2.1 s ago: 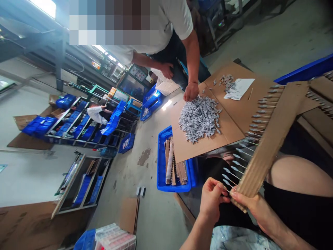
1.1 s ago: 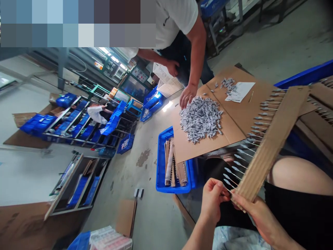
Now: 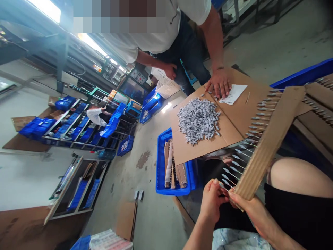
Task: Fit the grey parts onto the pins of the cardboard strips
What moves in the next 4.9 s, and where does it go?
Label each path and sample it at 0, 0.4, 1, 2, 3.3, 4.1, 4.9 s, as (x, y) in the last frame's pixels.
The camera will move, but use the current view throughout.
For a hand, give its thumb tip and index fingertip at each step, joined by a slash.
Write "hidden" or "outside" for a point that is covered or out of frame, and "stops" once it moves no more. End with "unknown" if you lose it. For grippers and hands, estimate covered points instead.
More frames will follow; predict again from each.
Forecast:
cardboard pin strip filled with grey parts: (270, 144) (270, 145) (269, 146) (268, 147) (254, 160) (254, 173) (273, 175)
left hand: (217, 180)/(221, 188) (228, 181)/(228, 185) (224, 183)/(225, 189) (225, 185)/(230, 192) (200, 191)/(199, 188) (180, 177)/(181, 171) (195, 187)/(199, 180)
right hand: (230, 192)/(230, 192) (235, 193)/(233, 193) (238, 194)/(234, 196) (236, 194)/(232, 195) (257, 161)/(261, 157) (239, 184)/(235, 178) (250, 183)/(250, 178)

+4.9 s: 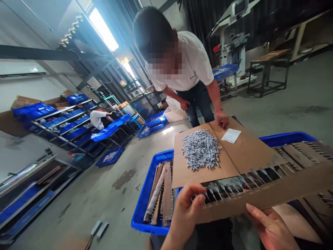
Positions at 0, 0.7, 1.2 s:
cardboard pin strip filled with grey parts: (263, 196) (242, 196) (267, 196)
left hand: (207, 195)/(208, 194) (226, 199)/(232, 195) (230, 189)/(233, 188)

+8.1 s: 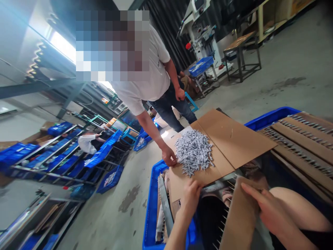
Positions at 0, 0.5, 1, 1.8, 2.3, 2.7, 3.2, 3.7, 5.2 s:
wide cardboard strip with mostly bare pins: hidden hidden (235, 218) (241, 230) (239, 229) (241, 230) (240, 235) (232, 228) (238, 236)
small grey part: hidden hidden hidden (223, 181) (226, 183) (228, 185) (231, 189) hidden hidden
left hand: (199, 189)/(200, 189) (206, 168)/(208, 168) (206, 172)/(205, 174) (220, 176)/(219, 178) (219, 177)/(219, 179) (221, 178)/(220, 181) (227, 183)/(225, 185) (218, 176)/(217, 177) (222, 183)/(219, 184)

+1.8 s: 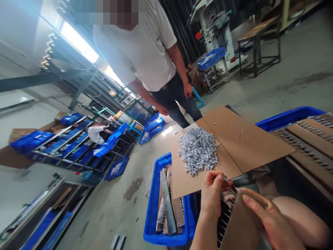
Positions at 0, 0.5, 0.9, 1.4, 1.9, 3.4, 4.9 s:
wide cardboard strip with mostly bare pins: (241, 229) (239, 228) (241, 230) (240, 234) (233, 227) (238, 235) (238, 236)
small grey part: (227, 180) (230, 182) (231, 184) (235, 189) hidden hidden hidden
left hand: (223, 175)/(223, 177) (223, 176)/(222, 178) (225, 177)/(223, 180) (231, 182)/(228, 185) (221, 175)/(220, 175) (226, 182)/(222, 183) (229, 185)/(225, 188)
right hand: (245, 196)/(240, 191) (241, 193)/(238, 190) (242, 194)/(237, 191) (241, 193)/(239, 193) (236, 194)/(233, 192) stops

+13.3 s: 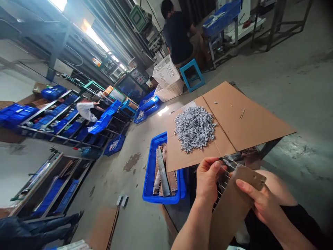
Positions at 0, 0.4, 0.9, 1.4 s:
left hand: (221, 163)/(217, 160) (219, 162)/(216, 160) (224, 164)/(219, 164) (204, 151)/(204, 151)

